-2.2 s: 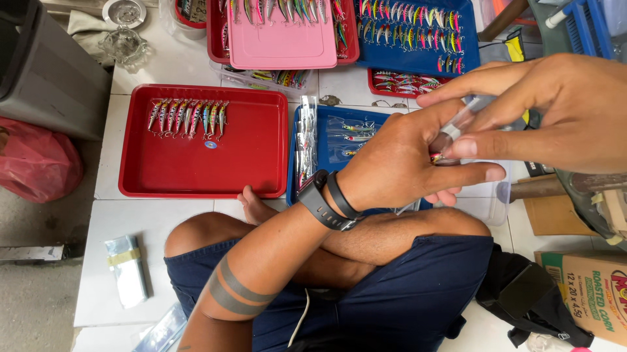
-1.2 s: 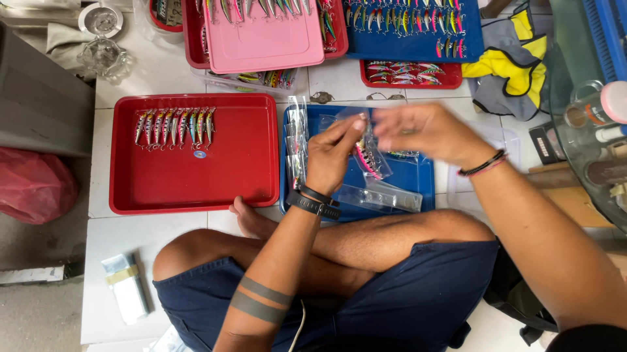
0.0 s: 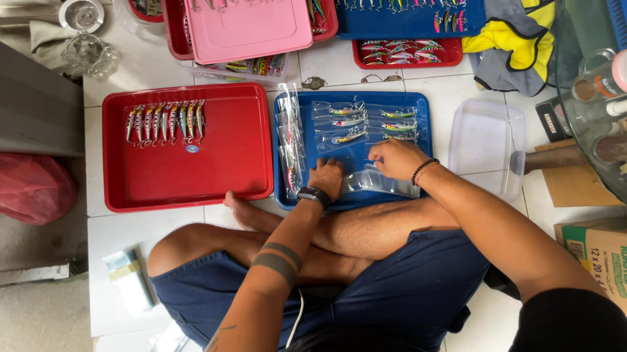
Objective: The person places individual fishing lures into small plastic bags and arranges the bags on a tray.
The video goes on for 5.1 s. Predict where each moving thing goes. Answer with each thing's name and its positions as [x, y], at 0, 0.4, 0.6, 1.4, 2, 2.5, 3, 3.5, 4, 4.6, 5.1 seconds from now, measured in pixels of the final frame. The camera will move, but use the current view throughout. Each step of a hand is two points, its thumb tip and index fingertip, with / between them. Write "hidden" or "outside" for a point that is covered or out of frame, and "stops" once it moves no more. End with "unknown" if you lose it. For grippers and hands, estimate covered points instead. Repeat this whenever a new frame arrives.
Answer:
small clear plastic bag: [361, 179] [342, 161] [333, 156] [279, 191] [353, 137] [327, 186] [251, 153] [235, 153] [285, 147] [107, 90] [114, 97]
left hand: [338, 174]/[338, 173] [330, 165]/[325, 152] [316, 170]/[310, 148] [306, 231]/[303, 210] [376, 173]/[371, 175] [335, 227]/[341, 188] [308, 166]/[309, 159] [296, 149]/[299, 143] [277, 144]/[269, 141] [131, 94]/[119, 92] [136, 97]/[114, 94]
right hand: [379, 160]/[375, 159] [359, 160]/[356, 153] [355, 160]/[351, 145] [307, 233]/[311, 220] [383, 177]/[378, 173] [342, 210]/[344, 214] [310, 180]/[317, 179] [295, 163]/[304, 157] [284, 146]/[301, 141] [214, 80]/[206, 76] [222, 114]/[222, 114]

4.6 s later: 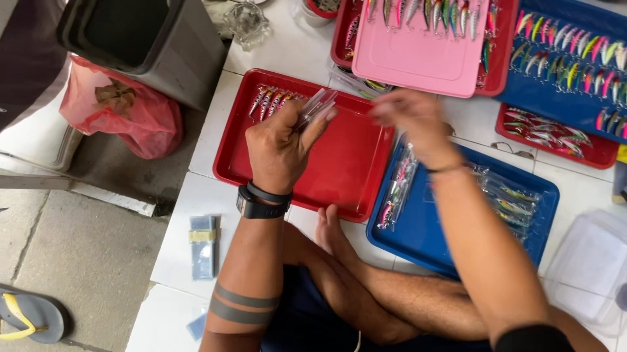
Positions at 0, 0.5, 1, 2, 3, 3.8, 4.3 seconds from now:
small clear plastic bag: [315, 108] [304, 110] [350, 141] [402, 180] [408, 187] [419, 224] [435, 227]
black, yellow and silver fishing lure: hidden hidden [412, 150] [477, 186] [433, 178] [441, 215] [435, 224]
left hand: [336, 120]/[323, 112] [322, 115]/[304, 105] [366, 157]/[344, 135] [423, 210]/[390, 180] [429, 227]/[405, 166] [427, 259]/[434, 235] [437, 258]/[448, 228]
right hand: [380, 115]/[374, 108] [335, 128]/[335, 128] [430, 156]/[430, 145] [515, 198]/[527, 188] [452, 185]/[471, 181] [480, 220]/[487, 222] [486, 218]/[474, 210]

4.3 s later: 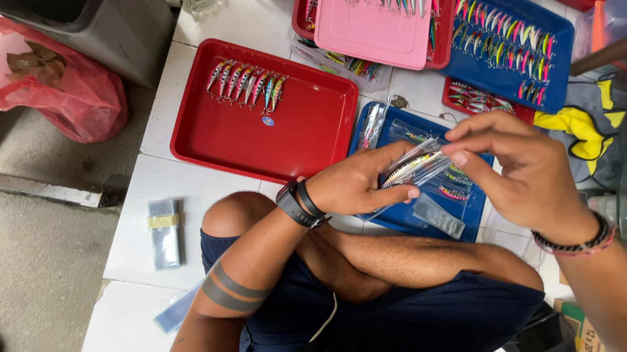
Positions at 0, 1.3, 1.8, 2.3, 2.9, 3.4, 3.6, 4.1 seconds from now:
small clear plastic bag: [409, 171] [461, 130] [447, 178] [492, 152] [419, 169] stops
black, yellow and silver fishing lure: [409, 168] [448, 146] [442, 182] [487, 158] [421, 170] stops
loose stack of clear plastic bags: [439, 217] [439, 217] [439, 217] [439, 217] [439, 217] [439, 217] [439, 217] [432, 228]
left hand: [416, 195]/[422, 169] [423, 182]/[426, 172] [428, 198]/[447, 169] [463, 135]/[460, 133] [386, 170]/[382, 161] [393, 175]/[389, 160] [388, 172]/[383, 156] [416, 221]/[417, 213]
right hand: [454, 154]/[444, 148] [479, 118]/[477, 119] [450, 174]/[448, 195] [468, 182]/[473, 147] [424, 175]/[422, 163] [421, 173]/[419, 159] [438, 208]/[441, 198] [440, 229]/[440, 223]

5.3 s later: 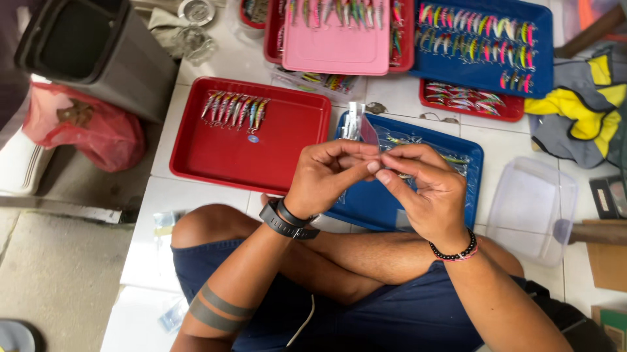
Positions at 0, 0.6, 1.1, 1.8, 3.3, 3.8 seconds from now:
small clear plastic bag: [368, 134] [280, 118] [290, 136] [316, 159] [215, 123] [262, 133]
green fishing lure with pink stripes: [260, 114] [260, 114] [260, 114] [260, 114] [269, 133] [316, 101]
left hand: [377, 167]/[377, 149] [311, 138]/[306, 140] [301, 146]/[302, 119] [316, 155]/[323, 145] [223, 125]/[215, 128] [263, 142]/[252, 140]
right hand: [376, 174]/[385, 157] [312, 140]/[308, 137] [309, 140]/[302, 134] [329, 164]/[333, 158] [276, 122]/[276, 122] [327, 98]/[324, 87]

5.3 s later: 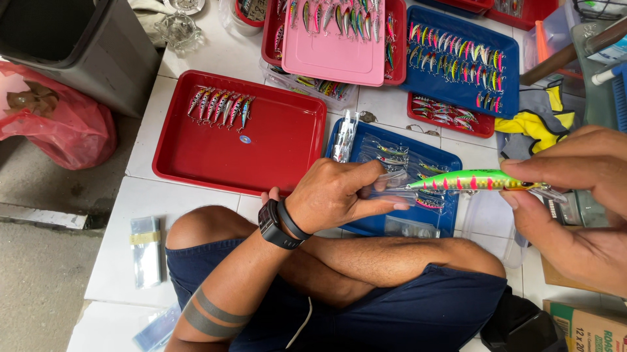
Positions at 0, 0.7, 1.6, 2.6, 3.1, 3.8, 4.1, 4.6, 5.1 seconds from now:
small clear plastic bag: [389, 186] [396, 195] [363, 199] [365, 188] [362, 191] [387, 154] [386, 151] [377, 164] [379, 179]
green fishing lure with pink stripes: [468, 182] [486, 186] [411, 165] hidden hidden hidden hidden [376, 197] [376, 197]
left hand: [400, 209]/[365, 191] [407, 217]/[373, 200] [369, 195]/[365, 186] [372, 173]/[377, 163] [371, 182]/[374, 165] [385, 195]/[381, 181] [377, 189]/[376, 179] [372, 197]/[375, 191] [369, 206]/[367, 206]
right hand: [510, 198]/[508, 160] [566, 228]/[538, 176] [424, 172]/[424, 162] [377, 189]/[367, 189] [372, 193]/[360, 184] [386, 183]/[387, 181] [383, 188]/[384, 187] [376, 205]/[379, 200] [374, 204]/[378, 208]

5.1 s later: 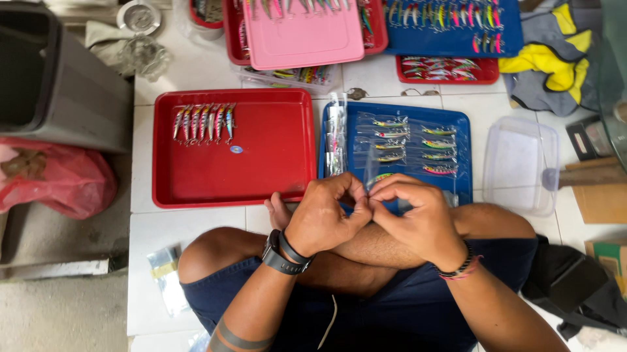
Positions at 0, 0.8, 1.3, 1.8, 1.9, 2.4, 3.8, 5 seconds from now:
small clear plastic bag: [370, 171] [395, 231] [395, 228] [367, 185] [356, 188] [328, 189] [316, 191] [328, 193]
green fishing lure with pink stripes: [382, 177] [382, 177] [382, 177] [382, 177] [382, 177] [380, 178] [377, 171] [365, 173]
left hand: [366, 201]/[364, 201] [403, 232]/[386, 221] [388, 221]/[382, 223] [369, 192]/[359, 189] [361, 190]/[348, 186] [345, 200]/[325, 185] [335, 207]/[310, 191] [340, 206]/[319, 192]
right hand: [370, 199]/[375, 203] [394, 232]/[394, 225] [386, 230]/[393, 222] [383, 177]/[379, 171] [382, 168]/[378, 164] [391, 175]/[393, 176] [400, 176]/[400, 155] [386, 174]/[385, 158]

